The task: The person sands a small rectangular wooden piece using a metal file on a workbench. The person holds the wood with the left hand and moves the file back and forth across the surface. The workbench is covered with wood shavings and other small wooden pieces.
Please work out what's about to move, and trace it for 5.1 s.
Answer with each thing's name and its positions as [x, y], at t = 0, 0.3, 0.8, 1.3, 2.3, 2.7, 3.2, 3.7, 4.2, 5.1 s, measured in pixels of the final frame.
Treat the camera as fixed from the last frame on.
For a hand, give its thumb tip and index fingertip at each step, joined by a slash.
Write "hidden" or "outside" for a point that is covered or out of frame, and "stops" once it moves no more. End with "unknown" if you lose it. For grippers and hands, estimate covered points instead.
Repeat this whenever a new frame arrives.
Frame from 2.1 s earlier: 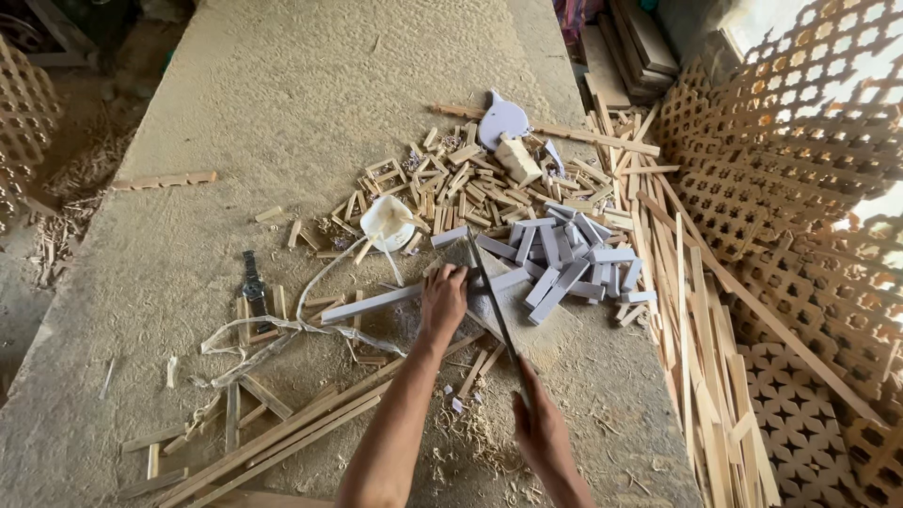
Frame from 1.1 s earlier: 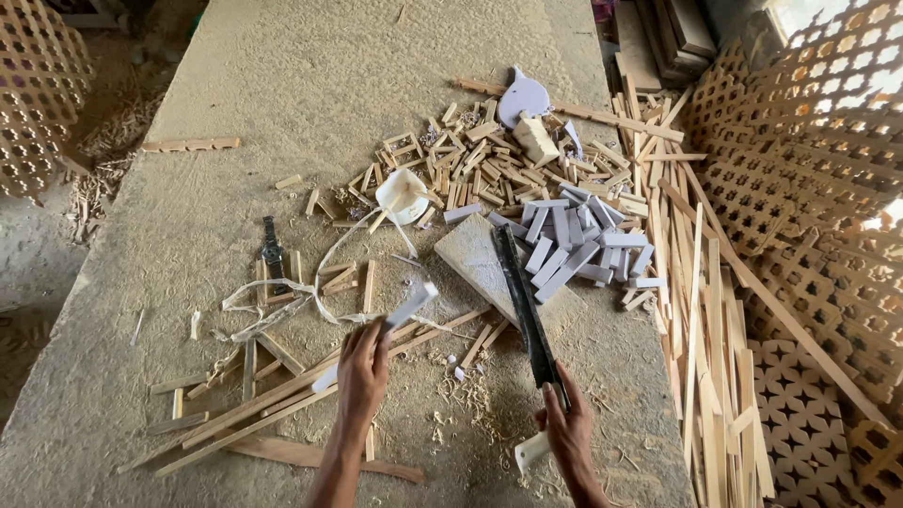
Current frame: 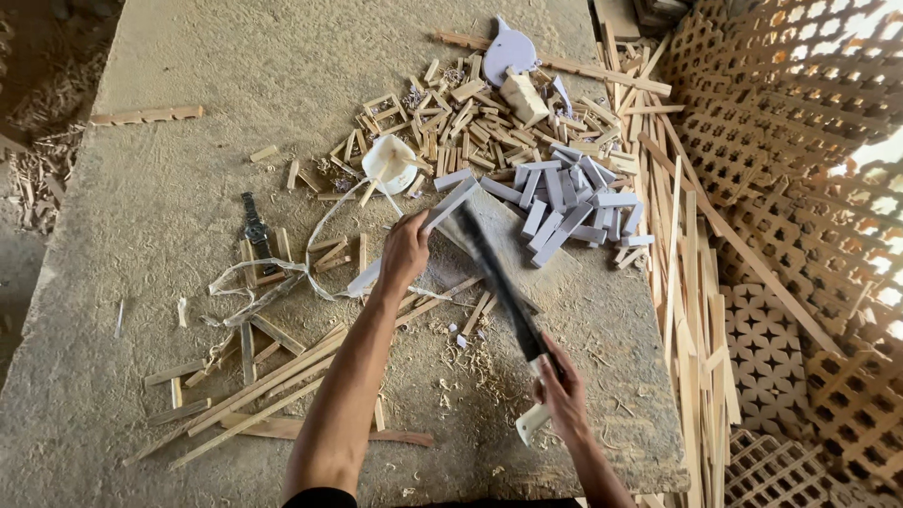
dark-bladed hand saw with white handle: [511, 305] [523, 292] [523, 296] [534, 297] [511, 321] [512, 314] [509, 319] [505, 331] [569, 295] [486, 259]
long pale lavender strip: [412, 237] [398, 250] [390, 290] [395, 324] [431, 260] [459, 203] [461, 214] [450, 220] [423, 242] [427, 240]
left hand: [423, 230]/[427, 211] [416, 243]/[411, 223] [403, 288]/[401, 267] [408, 317]/[402, 297] [437, 253]/[435, 246] [478, 190]/[479, 185] [475, 203]/[483, 188] [462, 210]/[474, 195] [444, 239]/[446, 224] [458, 234]/[451, 225]
right hand: [541, 365]/[544, 335] [540, 348]/[549, 323] [542, 346]/[550, 324] [561, 349]/[563, 328] [547, 363]/[548, 341] [547, 358]/[549, 339] [541, 362]/[543, 344] [550, 382]/[550, 357] [582, 367]/[598, 344] [498, 312]/[497, 276]

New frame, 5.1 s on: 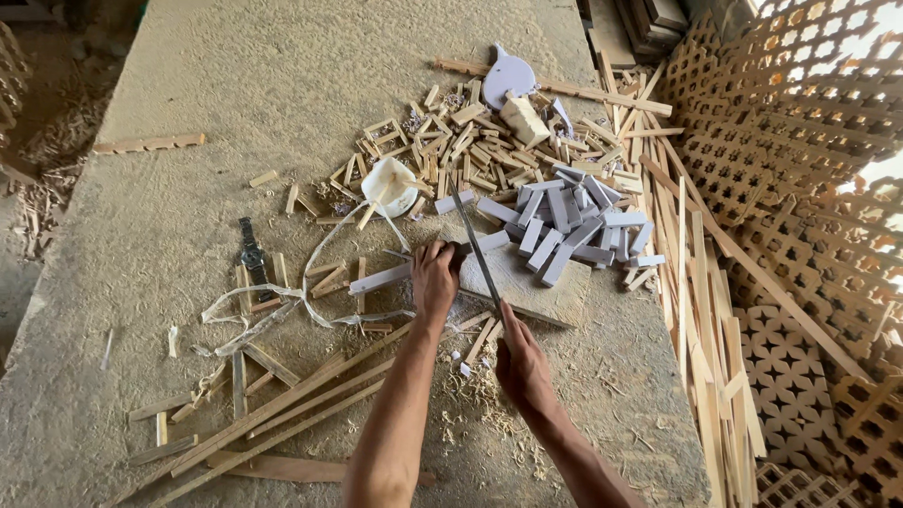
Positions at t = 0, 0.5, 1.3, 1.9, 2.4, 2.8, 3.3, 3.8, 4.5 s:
dark-bladed hand saw with white handle: [490, 282] [483, 272] [488, 285] [476, 255] [493, 292] [478, 261] [490, 287] [485, 275] [487, 286]
right hand: [504, 339]/[502, 300] [494, 325]/[489, 286] [506, 338]/[502, 305] [489, 308]/[488, 267] [510, 348]/[505, 307] [494, 312]/[488, 270] [511, 342]/[506, 303] [503, 329]/[499, 288] [506, 345]/[502, 301]

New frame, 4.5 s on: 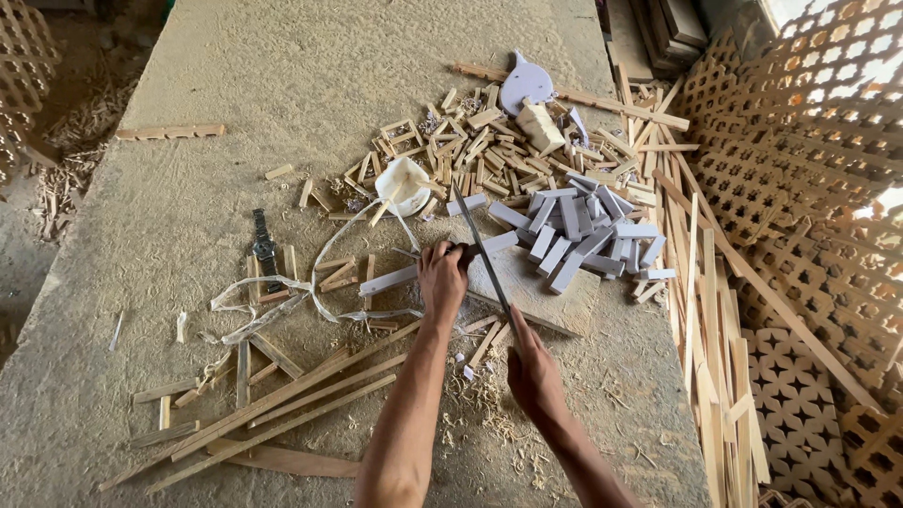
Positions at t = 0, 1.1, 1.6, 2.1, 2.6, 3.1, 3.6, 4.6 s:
dark-bladed hand saw with white handle: [497, 288] [488, 271] [500, 293] [481, 250] [506, 298] [505, 281] [493, 276] [492, 273]
left hand: [463, 263]/[462, 252] [465, 262]/[464, 254] [469, 262]/[462, 249] [468, 257]/[464, 253] [469, 260]/[464, 249] [478, 251]/[469, 258] [478, 256]/[472, 254] [471, 260]/[468, 264]
right hand: [513, 348]/[511, 304] [498, 331]/[496, 285] [512, 352]/[516, 311] [488, 306]/[490, 262] [518, 355]/[526, 316] [514, 340]/[525, 306] [506, 335]/[510, 303] [505, 333]/[507, 299]

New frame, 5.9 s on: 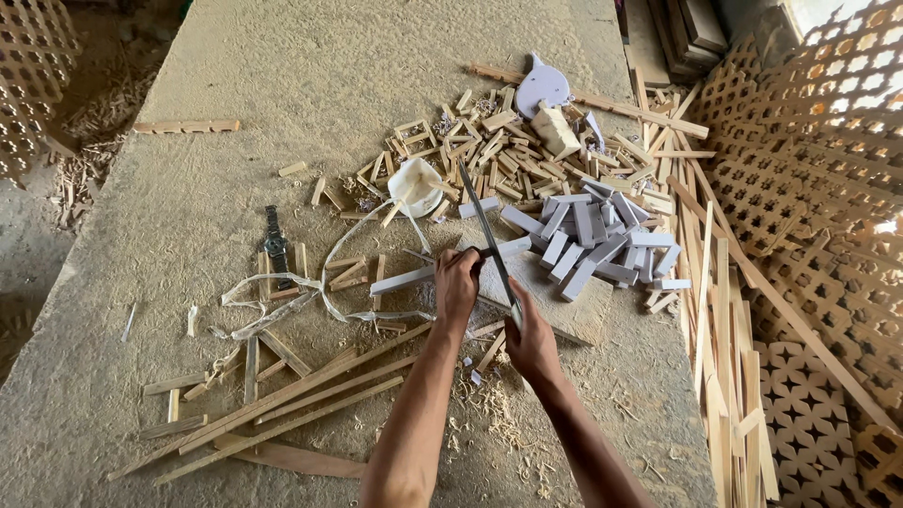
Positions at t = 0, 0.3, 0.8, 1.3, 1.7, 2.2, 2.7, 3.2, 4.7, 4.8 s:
dark-bladed hand saw with white handle: [497, 260] [505, 279] [496, 259] [505, 273] [507, 279] [499, 265] [510, 286] [495, 258] [522, 310] [523, 312]
left hand: [483, 262]/[479, 268] [483, 262]/[479, 266] [485, 265]/[481, 269] [480, 266]/[480, 266] [481, 265]/[480, 266] [484, 265]/[479, 268] [486, 262]/[481, 257] stops
right hand: [505, 318]/[507, 282] [516, 338]/[519, 300] [504, 314]/[505, 278] [512, 328]/[519, 290] [520, 336]/[526, 299] [506, 316]/[512, 281] [522, 343]/[528, 307] [503, 310]/[512, 274] [533, 371]/[552, 326] [536, 369]/[552, 327]

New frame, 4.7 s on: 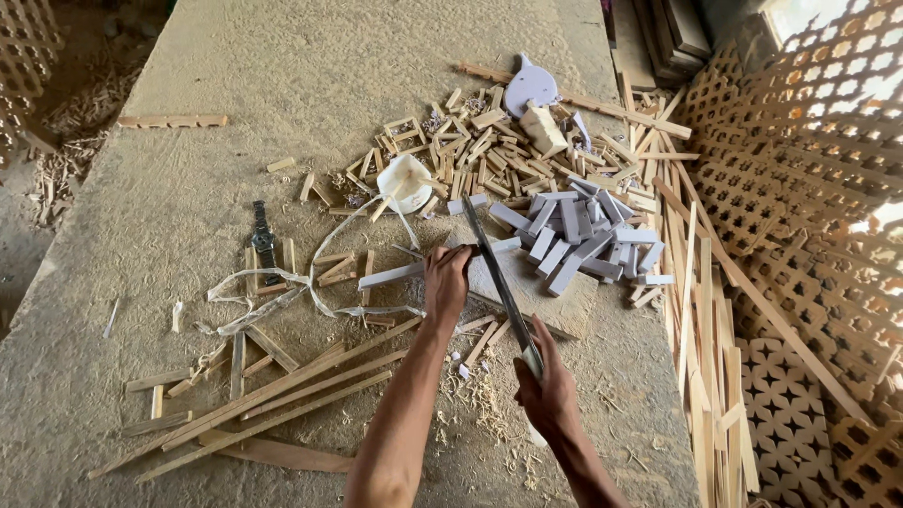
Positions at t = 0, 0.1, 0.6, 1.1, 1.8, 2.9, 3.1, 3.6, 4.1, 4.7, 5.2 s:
dark-bladed hand saw with white handle: [509, 303] [510, 305] [506, 289] [495, 282] [494, 276] [498, 281] [491, 256] [500, 290] [490, 256] [501, 290] [486, 251]
left hand: [471, 258]/[473, 245] [470, 258]/[471, 248] [478, 261]/[471, 258] [472, 266]/[467, 272] [473, 268]/[466, 272] [476, 265]/[469, 271] [476, 263]/[470, 270] [472, 261]/[466, 254] stops
right hand: [520, 363]/[539, 319] [523, 361]/[539, 319] [513, 341]/[524, 309] [502, 333]/[510, 300] [501, 334]/[507, 293] [504, 338]/[509, 298] [497, 309]/[500, 268] [511, 344]/[514, 307] [502, 308]/[501, 270] [512, 340]/[513, 305] [491, 303]/[497, 263]

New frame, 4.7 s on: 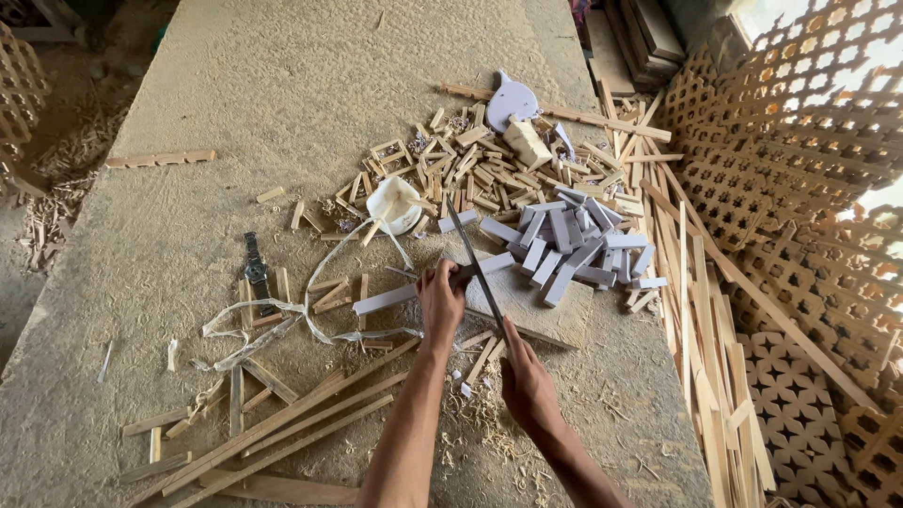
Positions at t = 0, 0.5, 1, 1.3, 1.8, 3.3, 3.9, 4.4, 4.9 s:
dark-bladed hand saw with white handle: [494, 306] [477, 269] [502, 317] [511, 323] [498, 303] [483, 271] [499, 306] [482, 271] [500, 309]
right hand: [509, 356]/[507, 321] [486, 320]/[488, 280] [517, 375]/[523, 335] [523, 369]/[527, 333] [510, 357]/[520, 323] [496, 328]/[496, 288] [511, 360]/[514, 321] [494, 328]/[495, 288] [513, 366]/[515, 321]

